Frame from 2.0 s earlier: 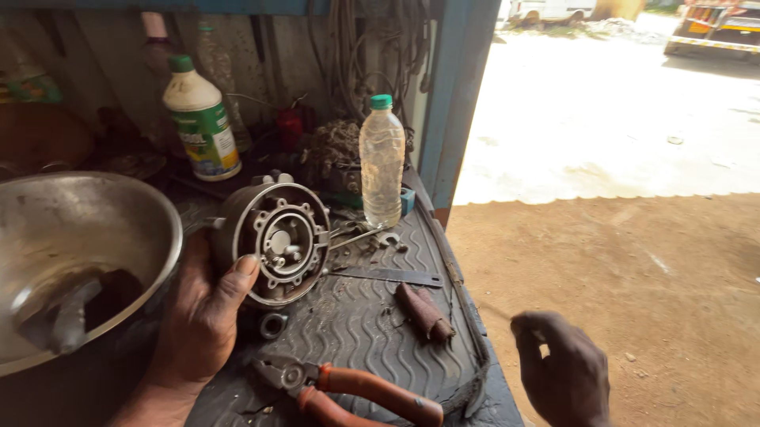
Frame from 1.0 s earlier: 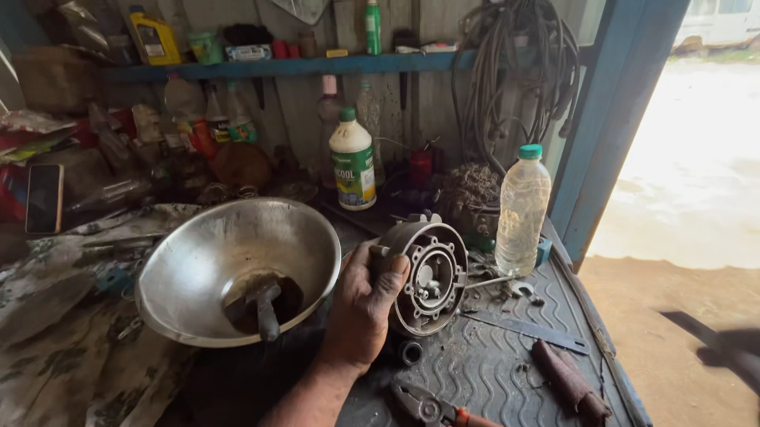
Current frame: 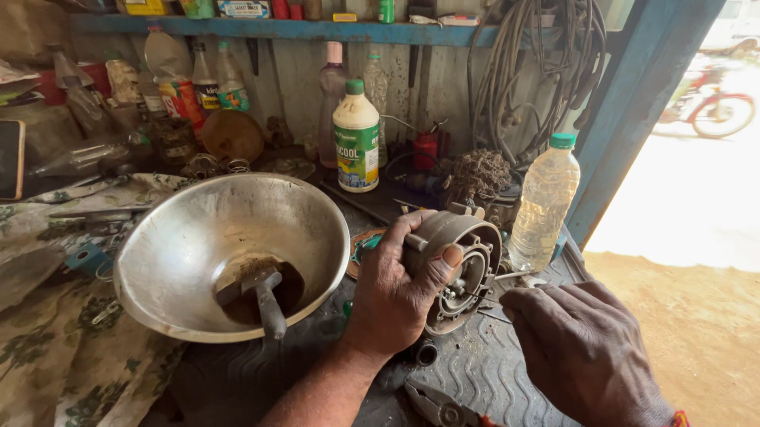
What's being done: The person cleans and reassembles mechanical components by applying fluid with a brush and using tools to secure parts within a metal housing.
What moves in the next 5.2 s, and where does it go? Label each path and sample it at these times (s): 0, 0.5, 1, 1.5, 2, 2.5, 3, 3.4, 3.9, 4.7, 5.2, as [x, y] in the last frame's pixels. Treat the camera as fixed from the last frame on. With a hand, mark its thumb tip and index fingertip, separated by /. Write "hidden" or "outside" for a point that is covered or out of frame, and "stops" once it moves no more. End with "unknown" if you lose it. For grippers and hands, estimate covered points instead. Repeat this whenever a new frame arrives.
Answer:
round metal housing: [457, 270] [460, 271] [460, 272] [461, 272] [441, 265] stops
short flat scraper blade: [492, 304] [497, 297] [492, 296] [488, 298] [517, 279] [482, 246] [482, 266] [483, 253] [482, 265] [482, 268] [502, 284]
left hand: [454, 252]/[445, 219] [456, 251]/[446, 219] [454, 251]/[445, 220] [454, 248]/[446, 221] [422, 230]/[412, 221] [432, 238]/[415, 220] [442, 242]/[427, 219] [440, 243]/[426, 221] [424, 238]/[418, 222] stops
right hand: [513, 316]/[511, 302] [511, 307]/[516, 302] [514, 307]/[515, 302] [506, 301]/[510, 290] [533, 286]/[536, 275] [509, 264]/[498, 245] [501, 268]/[494, 271] [511, 271]/[488, 261] [515, 281]/[497, 263] [508, 271]/[492, 267] [526, 288]/[521, 281]

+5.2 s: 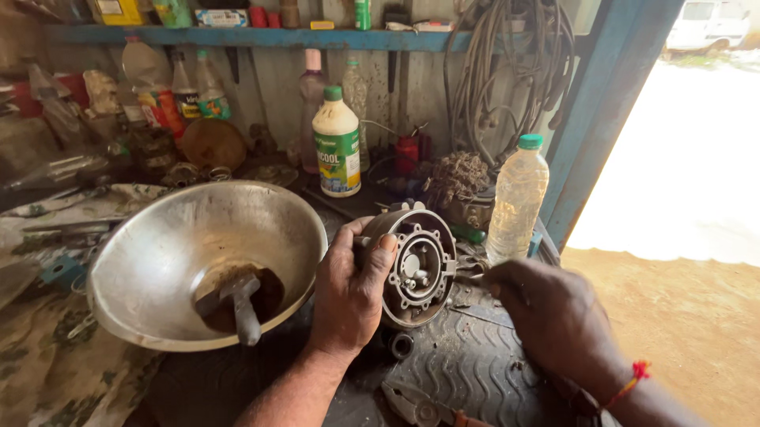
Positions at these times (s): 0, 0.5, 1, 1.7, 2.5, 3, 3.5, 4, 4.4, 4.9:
short flat scraper blade: [471, 280] [446, 300] [448, 308] [453, 268] [450, 281] [454, 271] [443, 286] [418, 287] [423, 290] [452, 298]
left hand: [390, 236]/[389, 221] [395, 241]/[385, 221] [408, 245]/[389, 219] [390, 240]/[384, 222] [403, 244]/[389, 218] [380, 231]/[381, 225] [385, 240]/[389, 223] [381, 243]/[387, 223] [383, 244]/[387, 223] [395, 247]/[389, 221]
right hand: [494, 283]/[489, 277] [458, 299]/[456, 287] [454, 311]/[448, 306] [465, 273]/[465, 261] [460, 283]/[463, 274] [474, 279]/[466, 262] [455, 288]/[455, 271] [441, 294]/[434, 281] [445, 303]/[439, 291] [466, 304]/[458, 297]

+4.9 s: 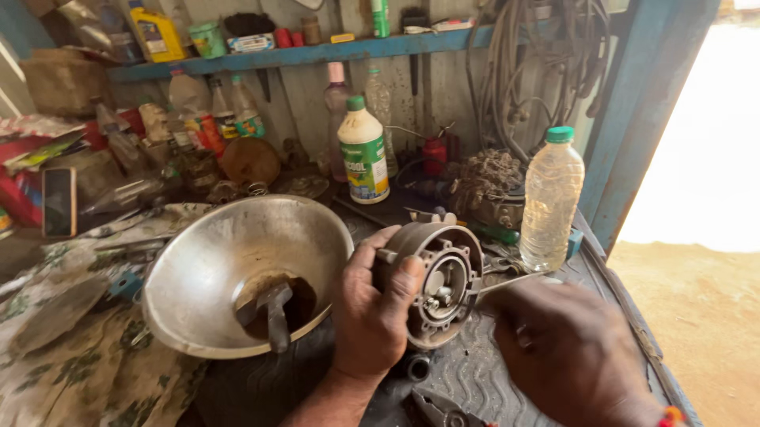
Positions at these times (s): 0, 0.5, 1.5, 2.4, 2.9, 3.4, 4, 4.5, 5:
short flat scraper blade: [480, 307] [477, 295] [459, 305] [547, 273] [608, 335] [669, 398] [670, 396] outside [507, 289]
right hand: [495, 314]/[486, 306] [494, 306]/[487, 290] [485, 321]/[476, 306] [588, 294]/[572, 279] outside/[742, 423] outside/[707, 418] [733, 406]/[716, 416] outside [543, 310]/[536, 292]

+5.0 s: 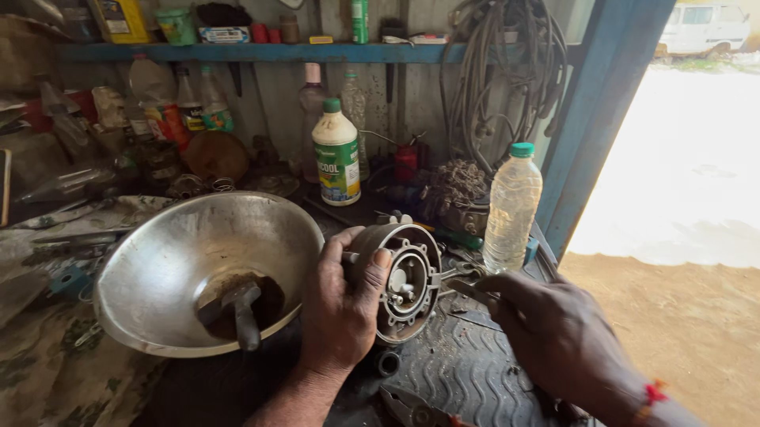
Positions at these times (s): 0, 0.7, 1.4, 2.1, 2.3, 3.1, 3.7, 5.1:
round metal housing: [400, 281] [394, 280] [399, 283] [416, 283] [413, 281] [406, 282] [404, 271] [405, 301]
short flat scraper blade: [468, 291] [430, 281] [429, 312] [413, 326] [413, 327] [524, 327] [619, 378] [458, 317]
left hand: [383, 250]/[375, 233] [384, 254]/[371, 231] [391, 259]/[378, 237] [401, 267]/[385, 234] [399, 267]/[386, 233] [393, 252]/[382, 238] [439, 233]/[393, 234] [374, 279]/[358, 251]
right hand: [499, 310]/[493, 293] [441, 296]/[434, 282] [435, 312]/[435, 311] [434, 330]/[422, 328] [434, 330]/[417, 325] [572, 337]/[542, 329] [662, 392]/[646, 382] [486, 325]/[470, 312]

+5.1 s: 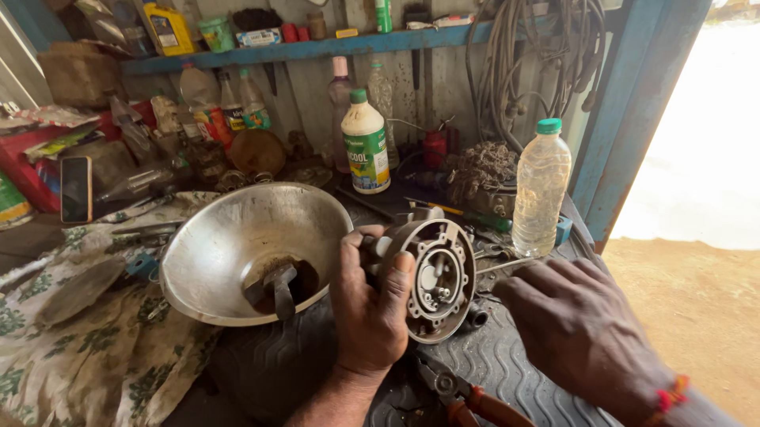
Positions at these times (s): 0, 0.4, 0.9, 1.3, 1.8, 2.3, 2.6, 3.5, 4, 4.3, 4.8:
short flat scraper blade: [487, 297] [470, 300] [462, 317] [456, 330] [451, 329] [444, 340] [439, 341] [441, 330] [442, 324] [441, 331] [446, 323]
left hand: [400, 258]/[386, 234] [399, 261]/[383, 233] [407, 263]/[387, 234] [411, 268]/[387, 238] [415, 266]/[386, 244] [412, 265]/[387, 237] [410, 267]/[387, 239] [425, 261]/[403, 228] [428, 267]/[417, 239] [425, 267]/[415, 236] [423, 268]/[409, 246]
right hand: [515, 304]/[500, 292] [501, 323]/[477, 299] [493, 334]/[471, 314] [483, 333]/[471, 324] [474, 337]/[465, 331] [477, 348]/[469, 339] [464, 350]/[457, 339] [488, 325]/[470, 307] [466, 328]/[459, 322] [463, 332]/[461, 323] [474, 338]/[465, 328]

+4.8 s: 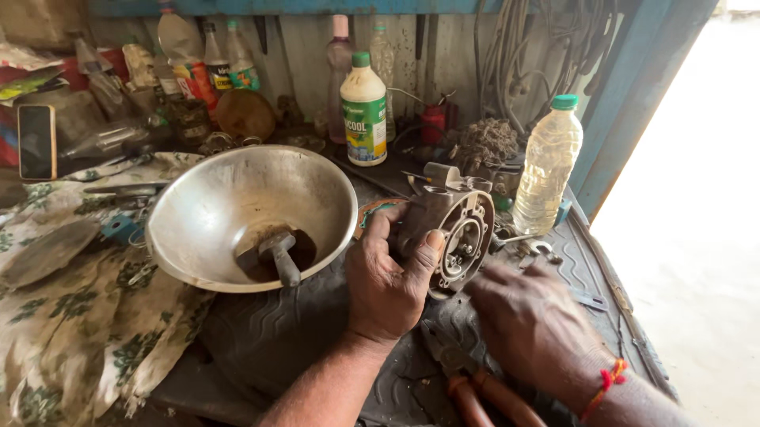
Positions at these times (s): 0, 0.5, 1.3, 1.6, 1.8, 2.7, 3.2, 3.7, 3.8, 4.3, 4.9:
round metal housing: [452, 238] [454, 233] [459, 257] [442, 246] stops
short flat scraper blade: [453, 293] [457, 286] hidden hidden hidden [448, 292] [439, 304] hidden hidden hidden [446, 306]
left hand: [441, 233]/[423, 211] [438, 233]/[419, 211] [486, 203]/[450, 180] [438, 206]/[418, 187] [431, 210]/[409, 190] [433, 205]/[403, 190] [436, 211]/[405, 192] [435, 210]/[405, 191] [436, 207]/[405, 189] [438, 212]/[409, 192] [439, 213]/[408, 193]
right hand: [483, 309]/[474, 299] [473, 301]/[468, 294] [500, 310]/[478, 287] [493, 296]/[473, 277] [498, 301]/[475, 286] [461, 302]/[457, 294] [462, 317]/[459, 308] [482, 310]/[469, 298] [473, 330]/[460, 300] [481, 315]/[471, 304] [467, 310]/[467, 305]

